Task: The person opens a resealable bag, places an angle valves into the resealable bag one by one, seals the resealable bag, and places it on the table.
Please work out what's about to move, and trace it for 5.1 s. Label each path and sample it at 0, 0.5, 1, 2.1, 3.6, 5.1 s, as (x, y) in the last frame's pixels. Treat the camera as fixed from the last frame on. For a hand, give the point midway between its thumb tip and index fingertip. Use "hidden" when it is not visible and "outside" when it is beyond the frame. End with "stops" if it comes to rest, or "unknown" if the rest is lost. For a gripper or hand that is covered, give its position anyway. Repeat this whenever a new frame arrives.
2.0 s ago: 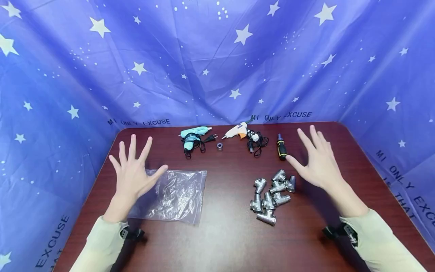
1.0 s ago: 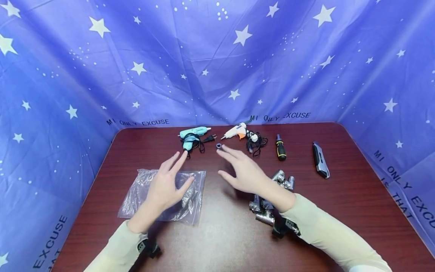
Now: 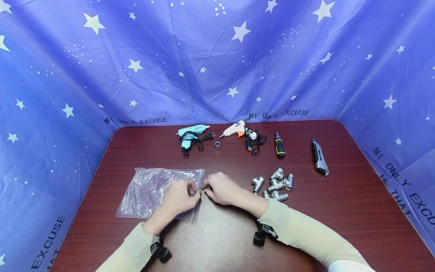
clear resealable plastic bag: (162, 193) (165, 193) (167, 195) (170, 192) (178, 186) (186, 191)
left hand: (198, 194) (200, 191) (198, 190) (190, 187) (194, 181) (200, 188)
right hand: (205, 191) (203, 187) (208, 187) (217, 187) (207, 181) (204, 188)

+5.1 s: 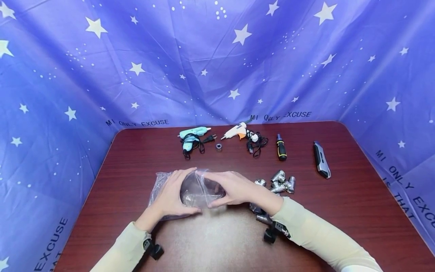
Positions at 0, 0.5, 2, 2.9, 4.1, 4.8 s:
chrome angle valve: (260, 184) (260, 184) (240, 180) (201, 193) (191, 195) (191, 197)
right hand: (206, 190) (234, 176) (242, 180) (206, 195) (194, 196) (224, 181)

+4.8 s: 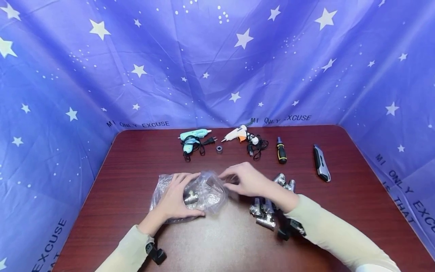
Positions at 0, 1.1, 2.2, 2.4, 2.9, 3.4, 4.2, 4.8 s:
chrome angle valve: (280, 179) (279, 181) (271, 170) (262, 167) (235, 174) (211, 192) (202, 196) (196, 197)
right hand: (224, 183) (282, 182) (271, 171) (263, 168) (235, 176) (213, 193) (208, 203) (205, 202)

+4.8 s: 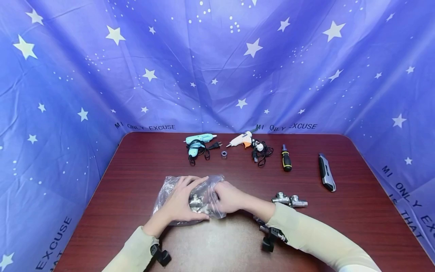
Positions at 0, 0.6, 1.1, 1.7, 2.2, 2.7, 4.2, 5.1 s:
chrome angle valve: (259, 215) (259, 215) (259, 215) (259, 215) (259, 215) (259, 216) (213, 198) (205, 200)
right hand: (210, 206) (205, 206) (234, 193) (261, 201) (263, 214) (261, 219) (215, 199) (217, 202)

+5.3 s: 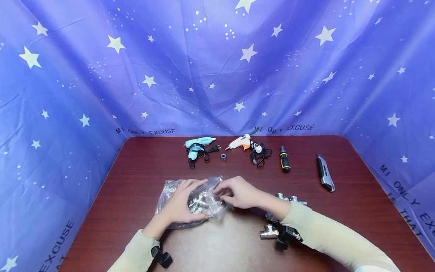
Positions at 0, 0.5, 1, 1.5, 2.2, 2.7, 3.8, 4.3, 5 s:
chrome angle valve: hidden (280, 199) (280, 199) (280, 198) (259, 185) (231, 188) (215, 194) (212, 198) hidden
right hand: (221, 197) (259, 180) (281, 189) (283, 199) (263, 186) (234, 190) (217, 197) (214, 199) (209, 197)

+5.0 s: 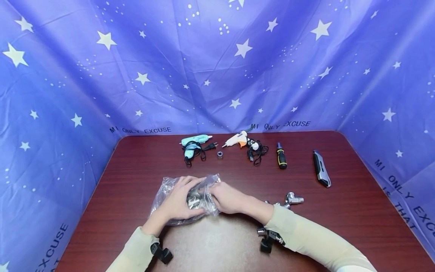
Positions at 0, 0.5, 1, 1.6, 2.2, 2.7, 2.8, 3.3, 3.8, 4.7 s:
chrome angle valve: (294, 199) (294, 199) (294, 199) (294, 199) (295, 199) (289, 192) (285, 188) (252, 182) (224, 193) (211, 200)
right hand: (206, 196) (219, 192) (244, 177) (287, 182) (294, 200) (290, 192) (286, 188) (253, 182) (223, 194) (213, 207)

